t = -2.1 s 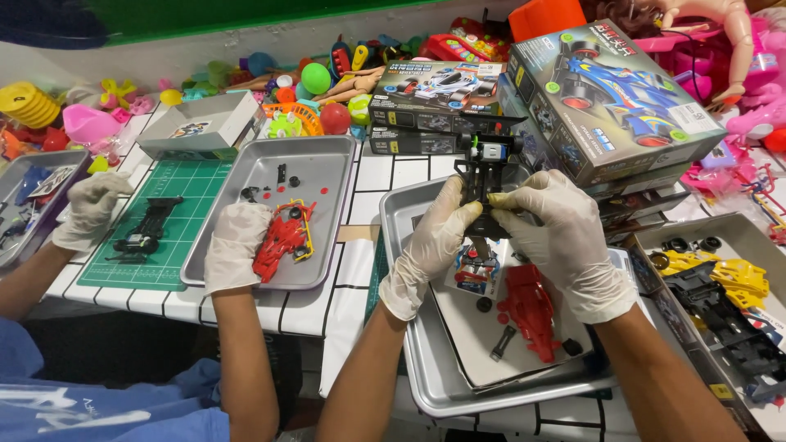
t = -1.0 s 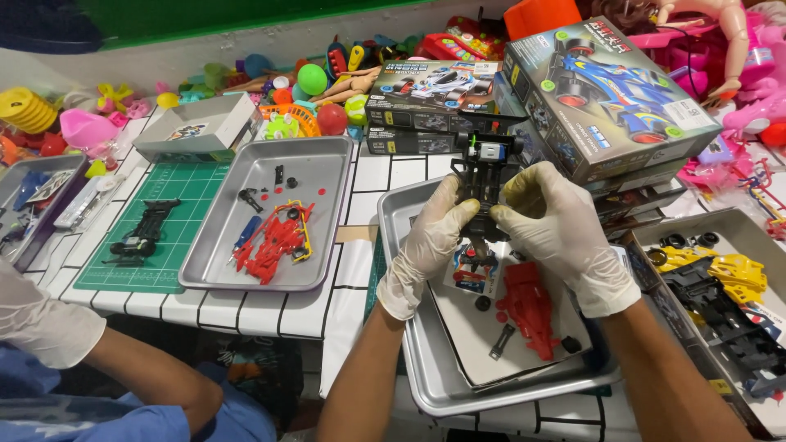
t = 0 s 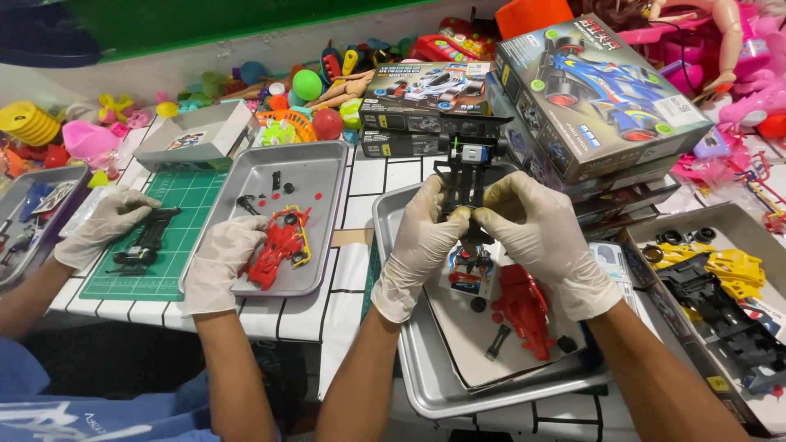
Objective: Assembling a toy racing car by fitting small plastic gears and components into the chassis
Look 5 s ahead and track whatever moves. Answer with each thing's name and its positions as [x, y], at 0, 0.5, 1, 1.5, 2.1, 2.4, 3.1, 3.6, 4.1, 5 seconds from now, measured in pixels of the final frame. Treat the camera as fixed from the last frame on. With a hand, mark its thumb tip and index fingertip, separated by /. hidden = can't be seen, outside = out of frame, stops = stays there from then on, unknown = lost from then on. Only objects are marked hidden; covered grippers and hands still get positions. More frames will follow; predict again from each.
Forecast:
left hand: [473, 213]/[472, 180] [473, 216]/[472, 181] [468, 207]/[474, 175] [479, 219]/[477, 176] [480, 222]/[476, 178] [478, 224]/[474, 176] [464, 226]/[469, 174] [471, 224]/[471, 170] stops

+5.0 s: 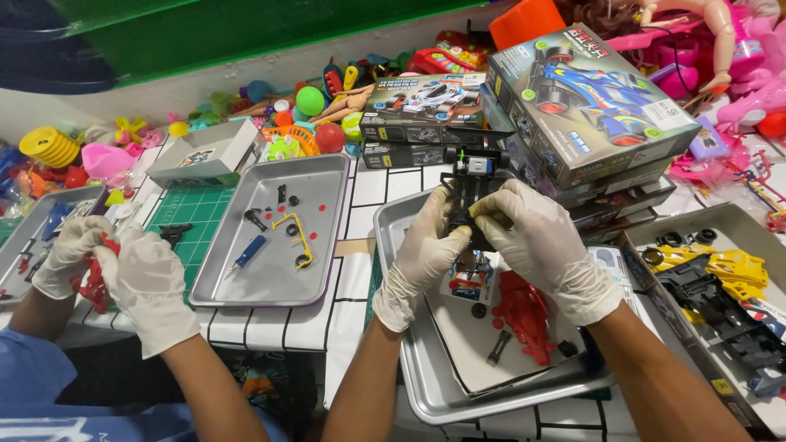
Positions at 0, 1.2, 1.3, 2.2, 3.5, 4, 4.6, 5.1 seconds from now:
black toy car chassis: [473, 190] [467, 181] [467, 183] [469, 179] [464, 176] [466, 176] [461, 174] [468, 171]
left hand: [470, 231]/[468, 181] [466, 210]/[453, 172] [458, 200]/[450, 172] [458, 200]/[462, 196] [441, 198]/[458, 196] [430, 195]/[461, 202] [429, 197]/[457, 201] [453, 225]/[466, 187]
right hand: [481, 218]/[481, 213] [486, 204]/[479, 199] [485, 203]/[477, 197] [489, 200]/[478, 195] [486, 221]/[490, 182] [483, 210]/[495, 179] [488, 207]/[489, 187] [496, 200]/[499, 179]

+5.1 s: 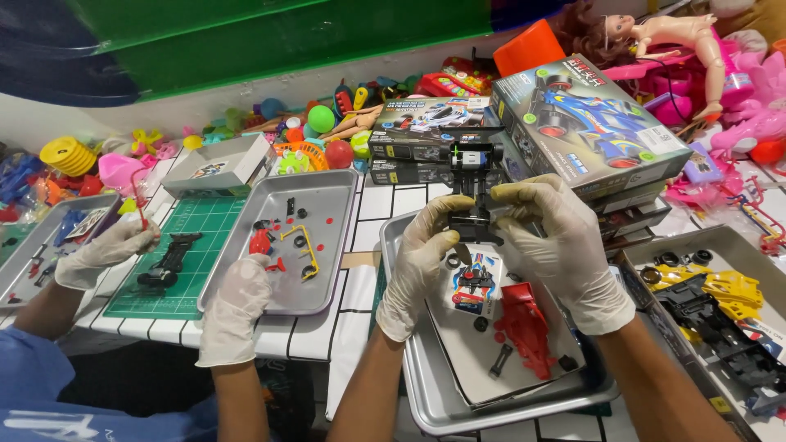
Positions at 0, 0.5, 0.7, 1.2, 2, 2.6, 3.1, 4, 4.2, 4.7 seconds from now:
black toy car chassis: [472, 187] [476, 187] [478, 189] [477, 187] [481, 190] [467, 183] [471, 187] [485, 233] [484, 237] [478, 242]
left hand: [457, 238]/[470, 202] [460, 236]/[471, 202] [462, 236]/[474, 203] [462, 235]/[472, 203] [463, 237]/[475, 205] [456, 228]/[462, 197] [462, 229]/[465, 198] [485, 272]/[481, 243] [481, 283]/[478, 253] [464, 262]/[477, 253]
right hand: [498, 215]/[500, 195] [499, 220]/[497, 199] [498, 220]/[496, 202] [498, 221]/[495, 203] [500, 227]/[495, 208] [501, 223]/[499, 206] [502, 221]/[499, 211] [508, 243]/[502, 241] [504, 248]/[499, 247] [503, 255]/[495, 253]

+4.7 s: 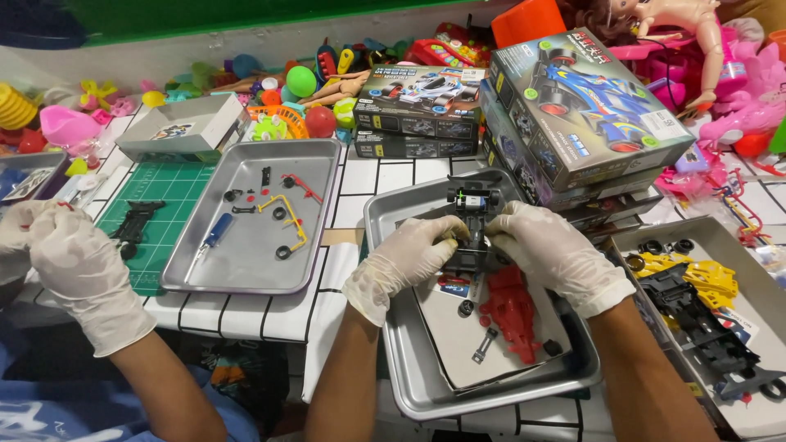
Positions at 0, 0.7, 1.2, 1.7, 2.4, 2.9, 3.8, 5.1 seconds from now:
small metal contact piece: [476, 235] [476, 215] [471, 205] [482, 212] [480, 217] [472, 208] [472, 209] [482, 210]
left hand: [456, 246]/[469, 237] [473, 225]/[475, 212] [467, 210]/[466, 204] [482, 223]/[479, 207] [480, 216]/[474, 209] [465, 206]/[465, 199] [468, 210]/[470, 199] [484, 221]/[479, 207]
right hand: [496, 240]/[487, 237] [485, 232]/[485, 206] [482, 218]/[479, 206] [487, 208]/[482, 201] [487, 216]/[481, 200] [480, 223]/[477, 204] [482, 213]/[485, 211] [488, 202]/[485, 199]

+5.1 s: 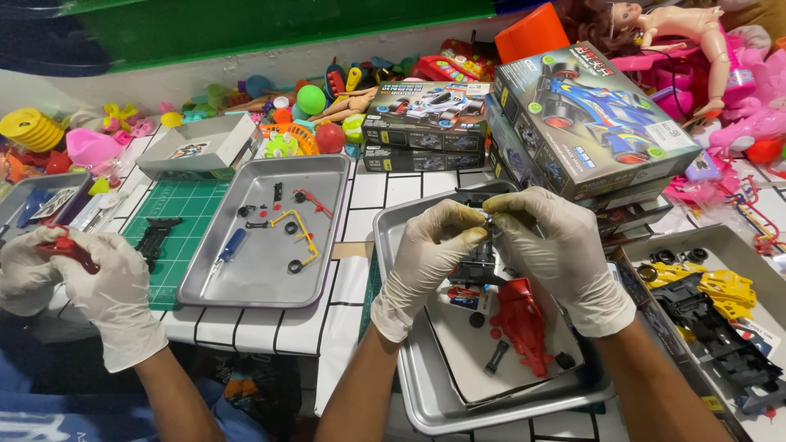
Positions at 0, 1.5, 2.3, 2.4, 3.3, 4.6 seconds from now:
left hand: [491, 232]/[485, 219] [486, 230]/[481, 217] [485, 226]/[480, 212] [484, 227]/[480, 214] [480, 222]/[478, 211] [462, 253]/[457, 231]
right hand: [493, 214]/[490, 211] [486, 229]/[484, 221] [496, 217]/[491, 212] [493, 218]/[489, 213] [488, 223]/[487, 212] [496, 250]/[494, 236]

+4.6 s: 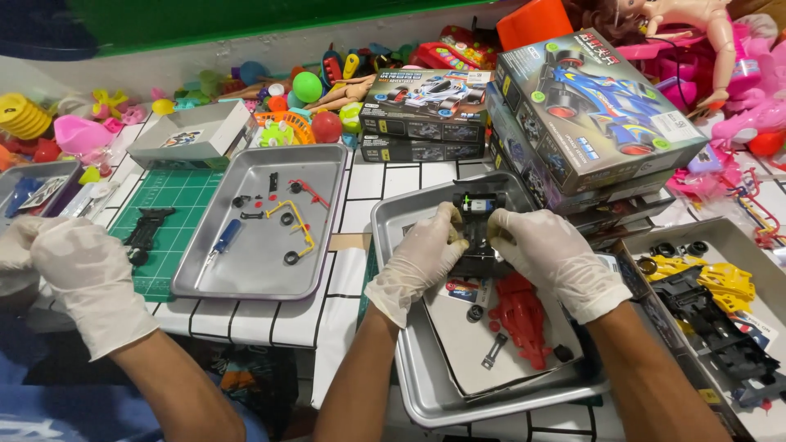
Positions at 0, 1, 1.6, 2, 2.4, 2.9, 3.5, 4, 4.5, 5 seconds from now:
black toy car chassis: [479, 230] [481, 244] [492, 255] [491, 238] [479, 224] [486, 238] [483, 245] [481, 243] stops
left hand: [463, 247]/[458, 224] [470, 230]/[483, 195] [484, 249]/[488, 239] [479, 236]/[486, 222] [472, 221]/[468, 192] [490, 235]/[481, 197] [490, 225]/[487, 197] [478, 213]/[481, 191] stops
right hand: [497, 244]/[495, 230] [503, 235]/[497, 227] [501, 238]/[496, 232] [506, 205]/[503, 197] [515, 199]/[514, 194] [501, 206]/[497, 206] [500, 208]/[496, 215] [495, 210]/[491, 213] [496, 216]/[494, 203] [498, 211]/[491, 210]

